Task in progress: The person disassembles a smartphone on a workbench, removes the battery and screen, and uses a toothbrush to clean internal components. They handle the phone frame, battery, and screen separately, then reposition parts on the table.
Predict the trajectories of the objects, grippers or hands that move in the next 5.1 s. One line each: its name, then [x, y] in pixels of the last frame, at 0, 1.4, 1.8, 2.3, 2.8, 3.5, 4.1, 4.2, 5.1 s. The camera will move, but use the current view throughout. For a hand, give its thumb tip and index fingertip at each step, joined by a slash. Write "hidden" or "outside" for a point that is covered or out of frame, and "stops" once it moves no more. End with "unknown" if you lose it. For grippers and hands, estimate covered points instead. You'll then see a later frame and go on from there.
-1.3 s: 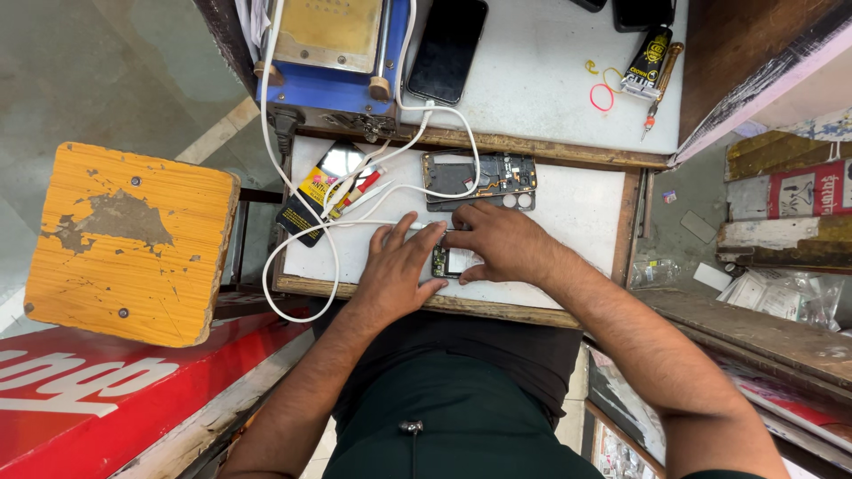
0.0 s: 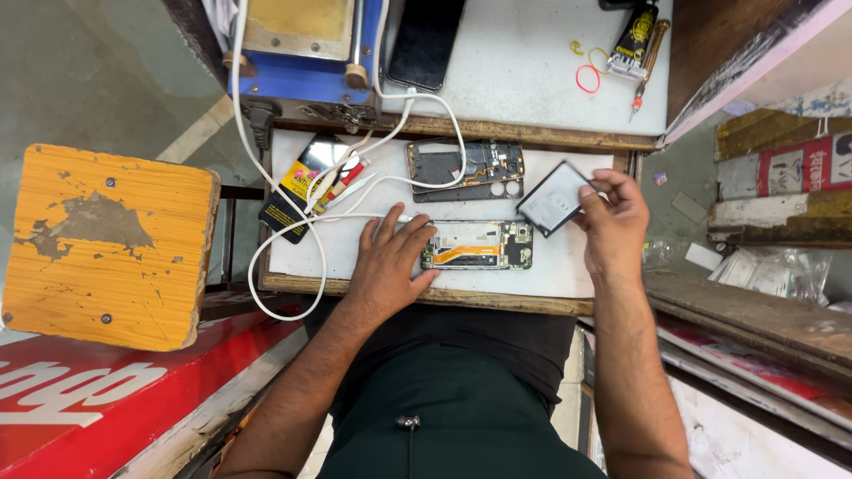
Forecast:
silver phone battery: [554, 197] [577, 187] stops
opened phone body with orange ribbon cable: [478, 245] [510, 225] [510, 225] [492, 229] [481, 231] [480, 229] [523, 193] [529, 188] [540, 187]
white toothbrush: [333, 174] [333, 174] [333, 174] [333, 174] [341, 171] [343, 200] [463, 254] [466, 246] [483, 249]
left hand: [434, 278]/[430, 229] [480, 267]/[483, 212] [454, 251]/[437, 194] [348, 200]/[344, 185] [322, 196]/[314, 179] [318, 237]/[317, 218] [440, 279]/[437, 259] [439, 275]/[439, 250] [444, 265]/[446, 237]
right hand: [581, 185]/[592, 170] [541, 241]/[556, 212] [560, 229]/[562, 202] [530, 237]/[534, 218] [515, 240]/[519, 218] [516, 241]/[522, 207] [541, 246]/[559, 214] [543, 246]/[564, 214] [547, 251]/[566, 220]

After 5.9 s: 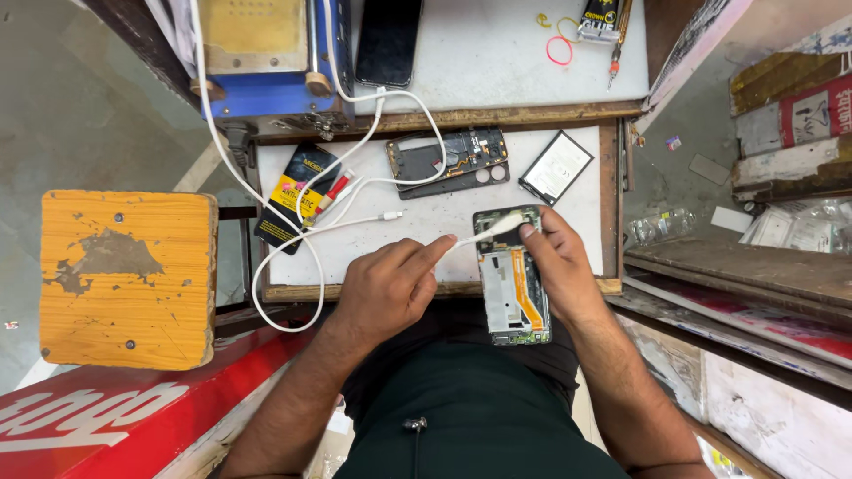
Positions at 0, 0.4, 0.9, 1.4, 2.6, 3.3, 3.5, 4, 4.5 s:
opened phone body with orange ribbon cable: [513, 275] [513, 286] [520, 294] [519, 290] [527, 271] [529, 235] [534, 226] [548, 222] [550, 231]
white toothbrush: [469, 241] [452, 220] [454, 224] [453, 244] [426, 231] [404, 214] [397, 230] [391, 238] [391, 238]
left hand: [428, 269]/[450, 235] [426, 250]/[452, 227] [425, 243]/[448, 223] [402, 244]/[433, 225] [399, 252]/[417, 226] [389, 238]/[391, 216] [388, 241]/[391, 219] [493, 321]/[482, 264] [497, 341]/[483, 282]
right hand: [524, 230]/[511, 219] [511, 256]/[497, 235] [510, 264]/[494, 245] [508, 260]/[492, 241] [529, 239]/[518, 220] [553, 206]/[553, 176] [571, 200]/[573, 167] [588, 197]/[597, 149] [596, 202]/[601, 155]

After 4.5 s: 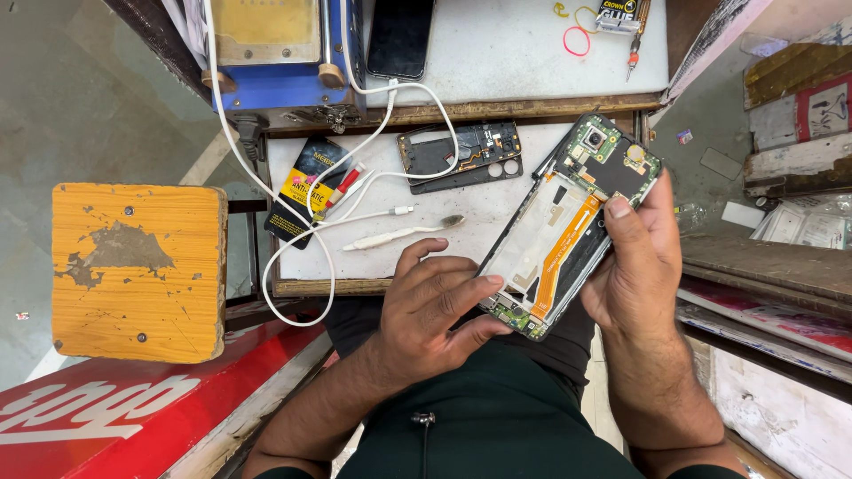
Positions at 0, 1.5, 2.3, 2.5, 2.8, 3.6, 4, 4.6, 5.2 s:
left hand: [511, 339]/[498, 279] [503, 354]/[489, 293] [509, 354]/[498, 300] [508, 355]/[497, 300] [508, 355]/[498, 300] [505, 353]/[495, 296] [504, 352]/[494, 297] [506, 353]/[495, 299] [504, 344]/[495, 291]
right hand: [616, 198]/[620, 150] [620, 220]/[623, 168] [623, 214]/[613, 162] [622, 215]/[616, 160] [624, 217]/[621, 160] [622, 217]/[620, 167] [625, 218]/[624, 168] [624, 216]/[621, 163] [623, 216]/[622, 161]

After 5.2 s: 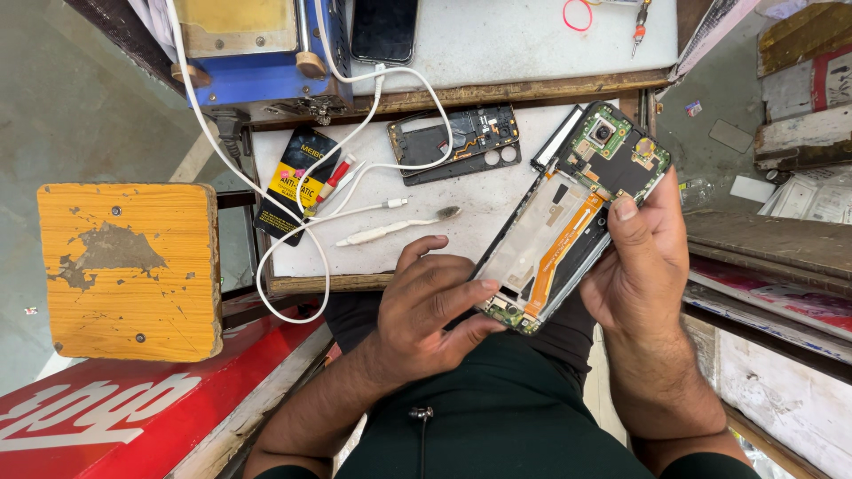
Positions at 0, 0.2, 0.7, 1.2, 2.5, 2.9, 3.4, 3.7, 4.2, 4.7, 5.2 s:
opened phone body with orange ribbon cable: [568, 220] [572, 215] [526, 240] [494, 226] [486, 221] stops
black phone midframe: [454, 137] [454, 137] [454, 137] [454, 137] [454, 136] [479, 169] [512, 188] [513, 183] [539, 180] [595, 178] [603, 162]
white toothbrush: [397, 226] [397, 226] [397, 226] [395, 215] [405, 163] [340, 148] [409, 192] [402, 183] [422, 188] [468, 203] [505, 242]
left hand: [505, 333]/[495, 280] [500, 320]/[492, 270] [462, 284]/[467, 248] [431, 248]/[441, 215] [399, 173]/[393, 149] [354, 159]/[343, 148] [426, 204]/[410, 167] [440, 201]/[442, 174] [465, 204]/[475, 191] [465, 227]/[468, 194] [512, 273]/[505, 217]
right hand: [625, 200]/[623, 143] [622, 204]/[629, 150] [564, 241]/[555, 226] [539, 248]/[538, 239] [503, 153]/[503, 143] [536, 188]/[536, 181] [573, 211]/[573, 208] [572, 215]/[640, 169] [568, 201]/[557, 135] [560, 188]/[574, 120] [575, 178]/[585, 115]

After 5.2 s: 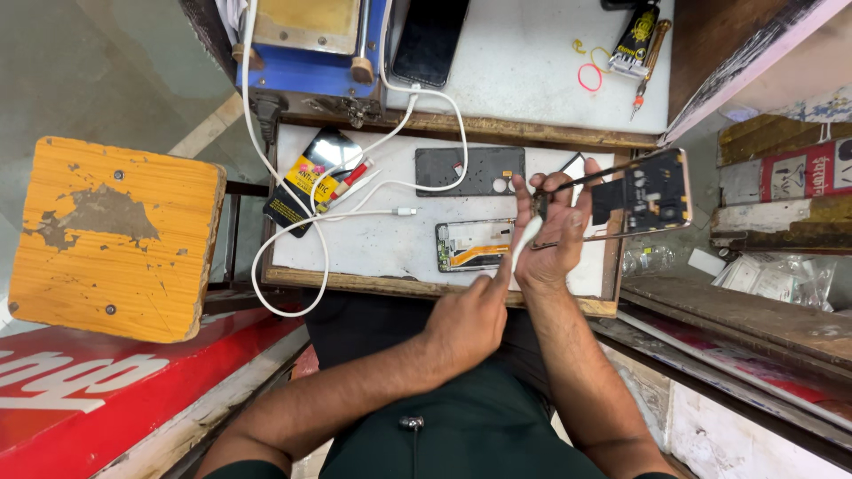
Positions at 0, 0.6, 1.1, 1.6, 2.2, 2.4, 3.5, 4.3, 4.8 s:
black phone midframe: [611, 201] [612, 183] [621, 181] [628, 193] [632, 227] [632, 221] [583, 172] [599, 179] [579, 180]
white toothbrush: [514, 261] [498, 229] [505, 240] [515, 254] [521, 246] [514, 259] [468, 206] [463, 219] [479, 214]
left hand: [501, 298]/[502, 245] [478, 277]/[496, 236] [478, 270]/[501, 234] [488, 292]/[507, 246] [504, 306]/[512, 249] [499, 306]/[507, 246] [445, 249]/[460, 206] [436, 247]/[452, 214] [449, 246]/[469, 210]
right hand: [574, 217]/[586, 163] [606, 205]/[573, 151] [620, 211]/[575, 154] [585, 230]/[591, 153] [579, 249]/[618, 167] [586, 245]/[613, 162] [614, 175]/[546, 141] [601, 200]/[548, 151] [569, 197]/[528, 159]

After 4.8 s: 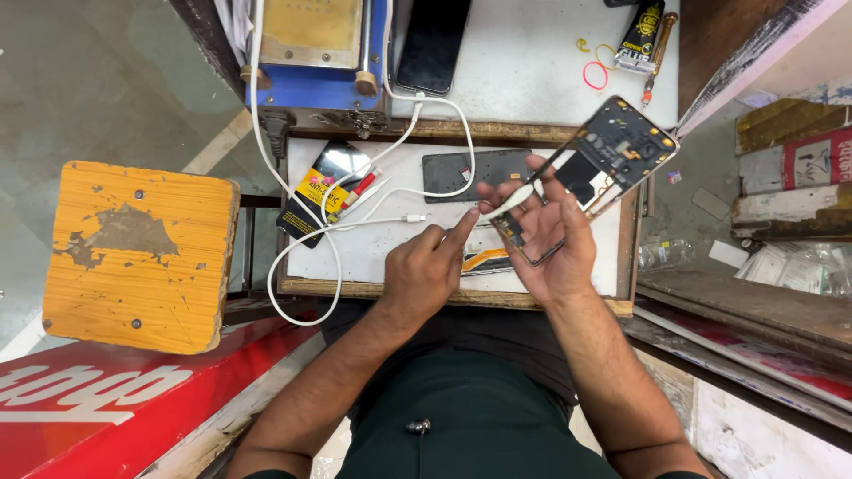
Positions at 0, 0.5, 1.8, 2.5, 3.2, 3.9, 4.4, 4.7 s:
black phone midframe: [586, 180] [626, 183] [638, 199] [624, 175] [610, 184] [545, 191] [555, 186] [531, 194]
white toothbrush: [487, 217] [489, 241] [509, 263] [488, 246] [500, 267] [517, 272] [462, 230] [446, 208]
left hand: [458, 250]/[476, 214] [467, 271]/[483, 235] [491, 303]/[500, 249] [478, 280]/[485, 248] [488, 290]/[499, 250] [495, 287]/[511, 263] [460, 257]/[457, 221] [453, 243]/[463, 226]
right hand: [577, 197]/[534, 160] [615, 199]/[574, 165] [628, 229]/[598, 159] [632, 212]/[581, 150] [629, 199]/[568, 159] [594, 170]/[528, 160] [595, 170]/[523, 147] [519, 198]/[479, 191]

